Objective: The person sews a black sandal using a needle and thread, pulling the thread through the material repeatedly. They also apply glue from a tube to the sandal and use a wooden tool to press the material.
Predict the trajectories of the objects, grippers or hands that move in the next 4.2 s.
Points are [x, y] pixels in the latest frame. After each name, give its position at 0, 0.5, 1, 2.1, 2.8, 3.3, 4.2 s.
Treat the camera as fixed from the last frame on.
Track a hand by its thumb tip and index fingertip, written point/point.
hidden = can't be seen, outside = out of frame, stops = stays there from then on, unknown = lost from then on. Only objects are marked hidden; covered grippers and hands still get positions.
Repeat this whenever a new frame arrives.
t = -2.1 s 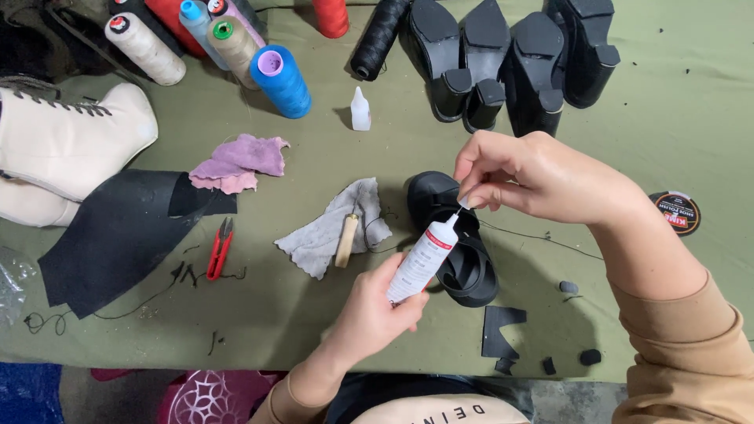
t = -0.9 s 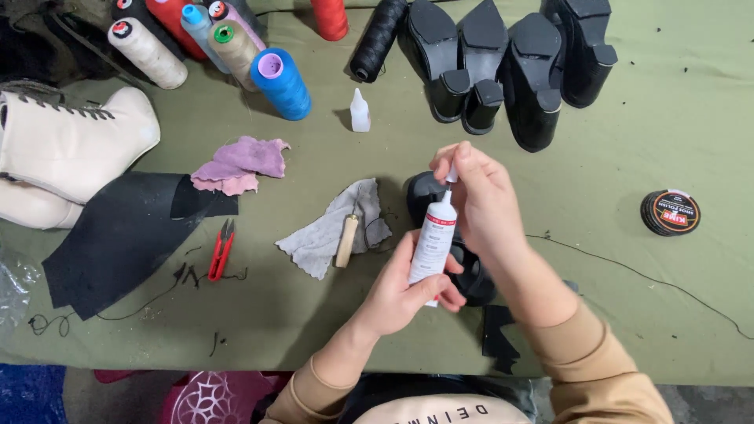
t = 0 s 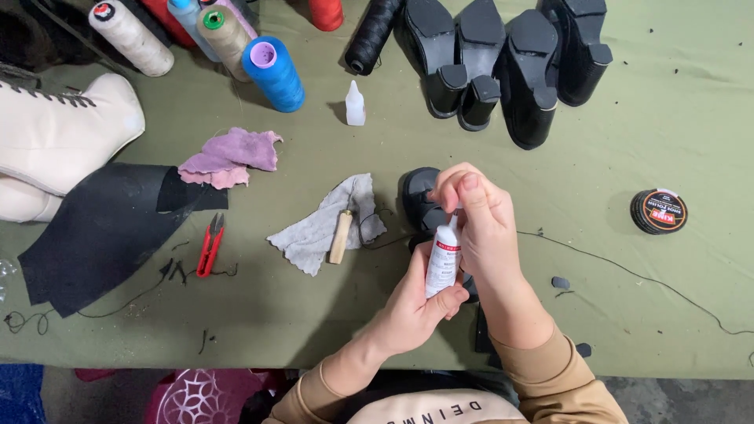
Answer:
red and white glue tube: [443, 260] [443, 261] [438, 249] [415, 235] [420, 231] [406, 213] [312, 155]
small white glue cap: [456, 214] [455, 205] [445, 206] [431, 182] [431, 175] [431, 171] [326, 113]
black strapped sandal: [424, 214] [424, 214] [424, 214] [424, 214] [424, 214] [424, 214] [462, 220]
left hand: [461, 290]/[456, 251] [462, 290]/[457, 257] [456, 277]/[449, 255] [426, 265]/[434, 238] [431, 256]/[427, 228] [421, 234]/[404, 203] [361, 239]/[338, 203]
right hand: [469, 175]/[447, 213] [467, 181]/[443, 217] [456, 184]/[428, 219] [432, 184]/[404, 189] [439, 180]/[423, 190] [432, 176]/[420, 175] [470, 280]/[471, 243]

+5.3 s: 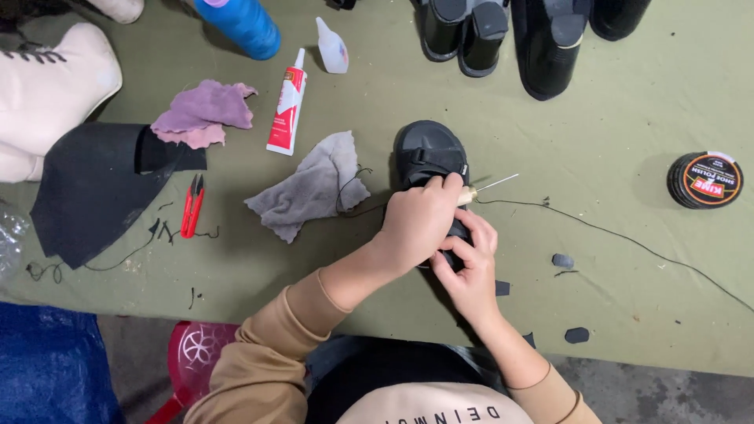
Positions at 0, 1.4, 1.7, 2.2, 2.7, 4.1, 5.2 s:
wooden-handled awl: [467, 196] [220, 111] [175, 103] [367, 191] [414, 197] [421, 186] [413, 191]
black strapped sandal: [431, 171] [423, 192] [422, 193] [431, 188] stops
left hand: [450, 207]/[446, 202] [250, 139]/[253, 118] [202, 108]/[200, 96] [359, 200]/[374, 175] [404, 208]/[409, 191] [400, 191]/[423, 176] [401, 200]/[412, 183]
right hand: [431, 253]/[432, 250] [432, 248]/[424, 242] [428, 249]/[444, 215] stops

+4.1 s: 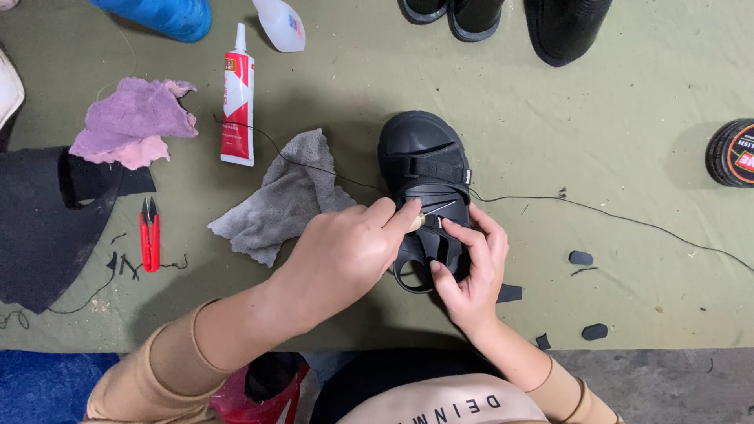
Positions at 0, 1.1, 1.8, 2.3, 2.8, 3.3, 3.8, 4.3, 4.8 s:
wooden-handled awl: [416, 220] [406, 214] [419, 214] [421, 209] [435, 212] [430, 210] [435, 224] [431, 226] [415, 243]
left hand: [390, 226]/[418, 204] [392, 227]/[404, 200] [387, 226]/[413, 203] [416, 215]/[411, 209] [425, 217]/[416, 217] [421, 225]/[406, 225] [398, 243]/[423, 205] [418, 246]/[415, 214] [393, 257]/[400, 225]
right hand: [432, 264]/[447, 225] [430, 262]/[445, 223] [437, 260]/[447, 224] [445, 251]/[447, 225] stops

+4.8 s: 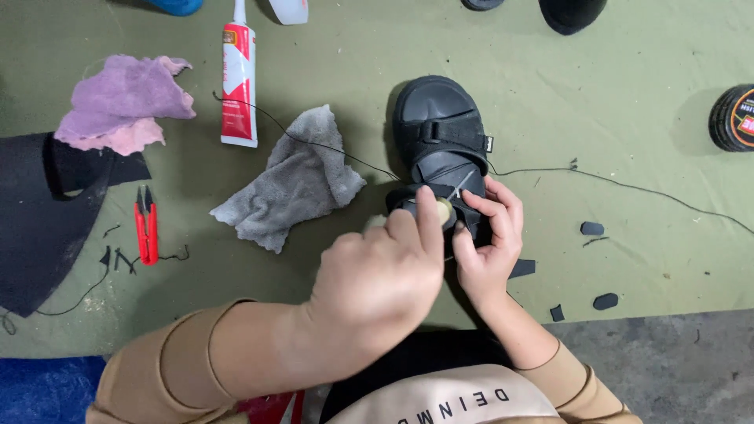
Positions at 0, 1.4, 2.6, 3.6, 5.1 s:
wooden-handled awl: [443, 212] [449, 193] [453, 182] [468, 178] [464, 175]
black strapped sandal: [442, 166] [443, 163] [449, 161] [452, 159] [457, 159]
left hand: [421, 228]/[426, 195] [419, 210]/[435, 175] [434, 197]/[435, 175] [466, 188]/[449, 172] [462, 183]/[446, 181]
right hand: [466, 226]/[465, 199] [462, 225]/[467, 198] [471, 216]/[475, 193] [475, 216]/[477, 191] [481, 218]/[479, 191]

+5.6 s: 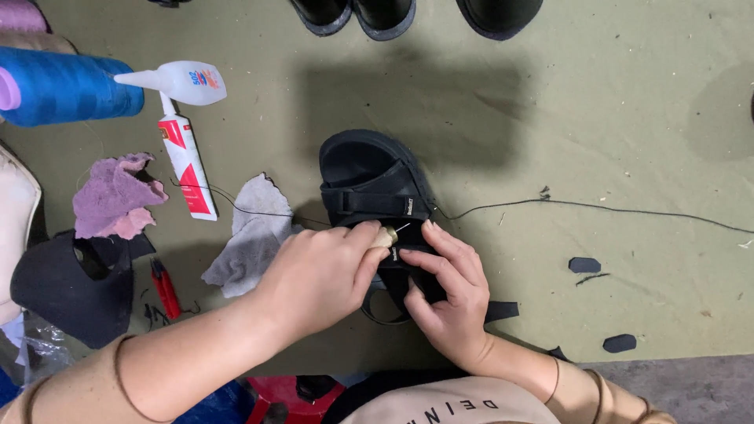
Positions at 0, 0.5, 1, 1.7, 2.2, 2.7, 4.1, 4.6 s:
wooden-handled awl: [384, 238] [387, 236] [357, 263] [294, 295] [297, 271] [294, 271] [291, 275] [288, 274]
black strapped sandal: [383, 216] [383, 214] [359, 236] [308, 282] [315, 261] [311, 263] [308, 266] [305, 266]
long black thread: [543, 199] [543, 199] [543, 199] [543, 199] [543, 199] [486, 118] [367, 143] [391, 118]
left hand: [380, 249]/[369, 246] [386, 241]/[374, 254] [357, 288]/[343, 262] [287, 298]/[297, 302] [278, 272]/[304, 280] [278, 279]/[301, 277] [276, 281]/[296, 288] [274, 282]/[295, 290]
right hand: [419, 278]/[407, 253] [418, 278]/[407, 253] [397, 294]/[383, 275] [340, 340]/[326, 298] [358, 287]/[357, 213] [503, 186]/[497, 202] [287, 126]/[264, 97] [356, 90]/[362, 64]

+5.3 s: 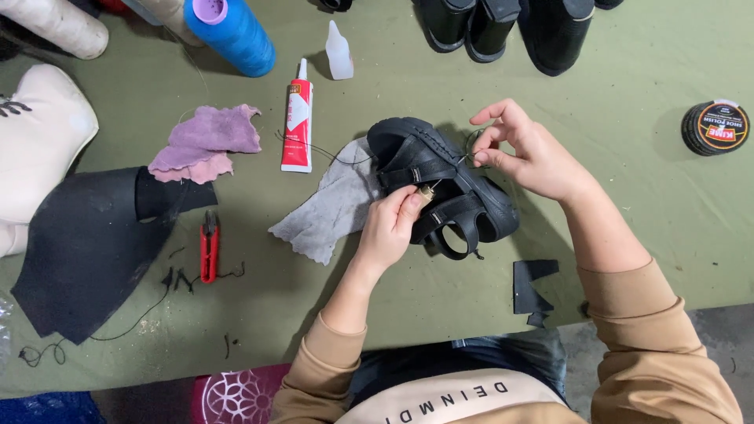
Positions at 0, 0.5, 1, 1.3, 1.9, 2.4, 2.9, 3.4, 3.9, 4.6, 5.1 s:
wooden-handled awl: [424, 194] [425, 197] [425, 199] [425, 203] [436, 195] [441, 182] [437, 186] [432, 192] [434, 195] [431, 202] [428, 214]
black strapped sandal: [443, 184] [445, 185] [445, 185] [446, 184] [436, 167] [433, 161] [431, 160] [429, 164] [426, 163] [424, 165] [426, 169]
long black thread: [474, 144] [471, 151] [467, 155] [477, 138] [486, 133] [545, 150] stops
left hand: [418, 195]/[423, 197] [417, 194]/[424, 202] [417, 193]/[427, 206] [419, 192]/[429, 205] [428, 180]/[438, 199] [443, 183]/[441, 204] [435, 183]/[442, 207] [425, 182]/[445, 198] [439, 201]/[433, 219] [439, 209]/[424, 218] [418, 200]/[435, 228]
right hand: [478, 159]/[474, 124] [474, 167]/[475, 145] [474, 158]/[471, 158] [486, 155]/[478, 153] [470, 178]/[481, 153] [464, 159]/[482, 151] [464, 155]/[479, 149] [464, 155]/[478, 149] [462, 156]/[478, 150] stops

